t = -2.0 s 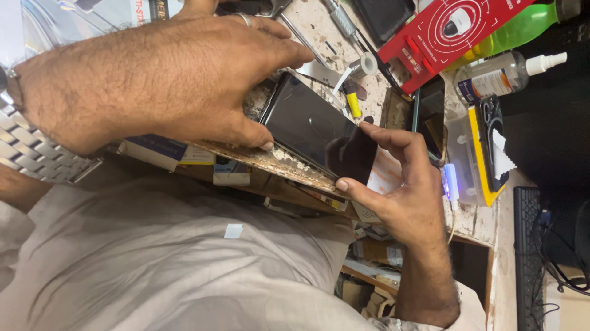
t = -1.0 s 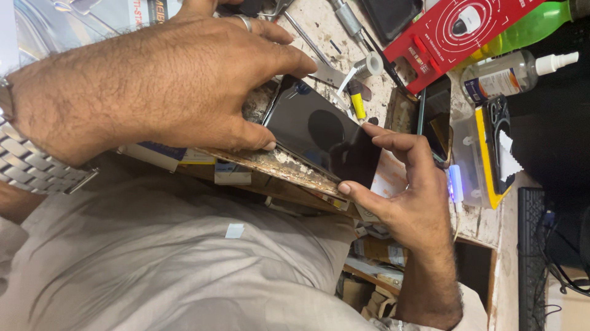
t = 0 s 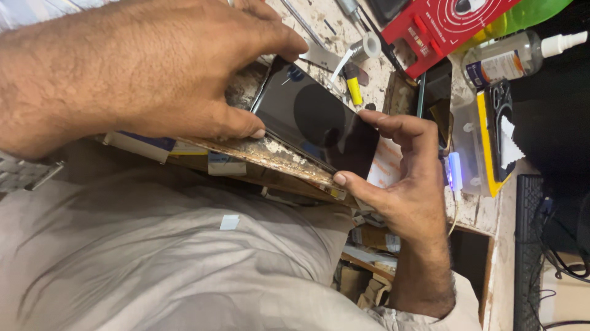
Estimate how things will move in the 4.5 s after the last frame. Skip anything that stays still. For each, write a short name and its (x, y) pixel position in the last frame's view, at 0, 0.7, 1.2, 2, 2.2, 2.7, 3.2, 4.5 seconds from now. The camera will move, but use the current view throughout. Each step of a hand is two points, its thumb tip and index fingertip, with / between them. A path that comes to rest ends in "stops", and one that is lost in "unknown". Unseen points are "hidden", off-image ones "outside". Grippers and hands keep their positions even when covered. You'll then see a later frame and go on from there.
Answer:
left hand: (250, 119)/(289, 37) (249, 123)/(289, 40) (255, 127)/(289, 37) (248, 127)/(275, 48) (250, 128)/(273, 52) (248, 129)/(275, 49) (251, 125)/(282, 38) (252, 131)/(279, 36)

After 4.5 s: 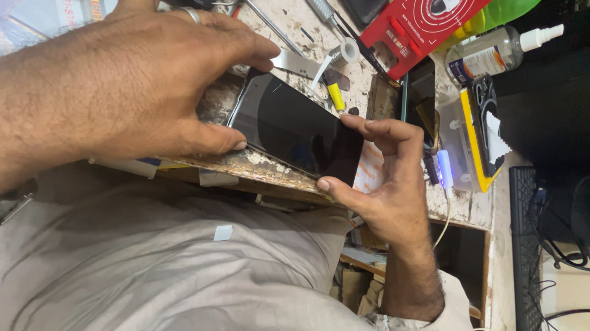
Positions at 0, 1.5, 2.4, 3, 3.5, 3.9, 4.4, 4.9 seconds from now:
right hand: (319, 182)/(370, 127) (334, 190)/(387, 129) (337, 186)/(398, 123) (339, 191)/(396, 125) (338, 189)/(396, 123) (342, 190)/(395, 125) (340, 192)/(394, 125) (340, 196)/(394, 124)

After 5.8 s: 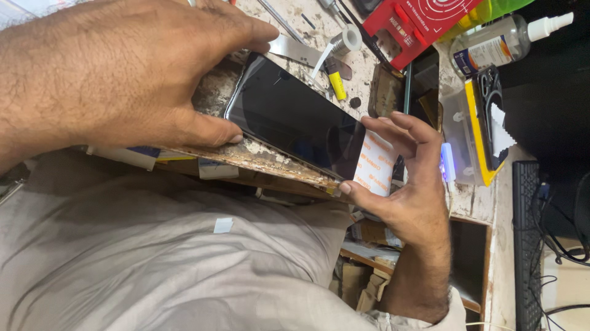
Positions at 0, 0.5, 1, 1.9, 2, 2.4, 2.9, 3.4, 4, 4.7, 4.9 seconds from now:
left hand: (227, 129)/(250, 26) (224, 127)/(247, 26) (225, 128)/(250, 22) (228, 136)/(256, 28) (228, 137)/(257, 25) (231, 128)/(257, 11) (292, 141)/(315, 88) (273, 199)/(247, 195) (272, 201)/(254, 194) (271, 216)/(254, 209) (270, 217)/(253, 207)
right hand: (339, 189)/(395, 117) (340, 188)/(395, 118) (339, 208)/(390, 160) (253, 265)/(284, 219) (257, 266)/(289, 222) (256, 283)/(279, 254) (275, 265)/(298, 246) (288, 250)/(311, 233) (284, 250)/(302, 231) (275, 248)/(290, 227) (273, 248)/(289, 225)

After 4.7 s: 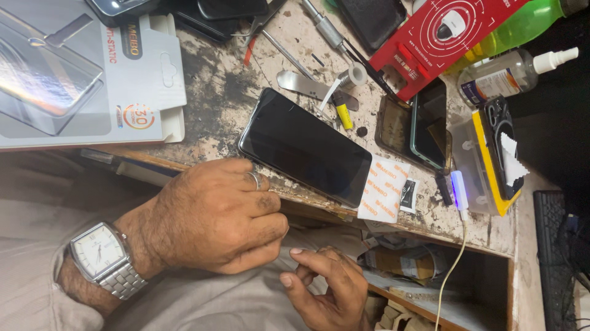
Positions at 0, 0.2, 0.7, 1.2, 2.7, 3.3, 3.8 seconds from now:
left hand: (279, 240)/(263, 232) (278, 241)/(263, 231) (278, 242)/(261, 232) (277, 243)/(262, 231) (275, 239)/(257, 233) (274, 236)/(261, 227) (270, 230)/(257, 222)

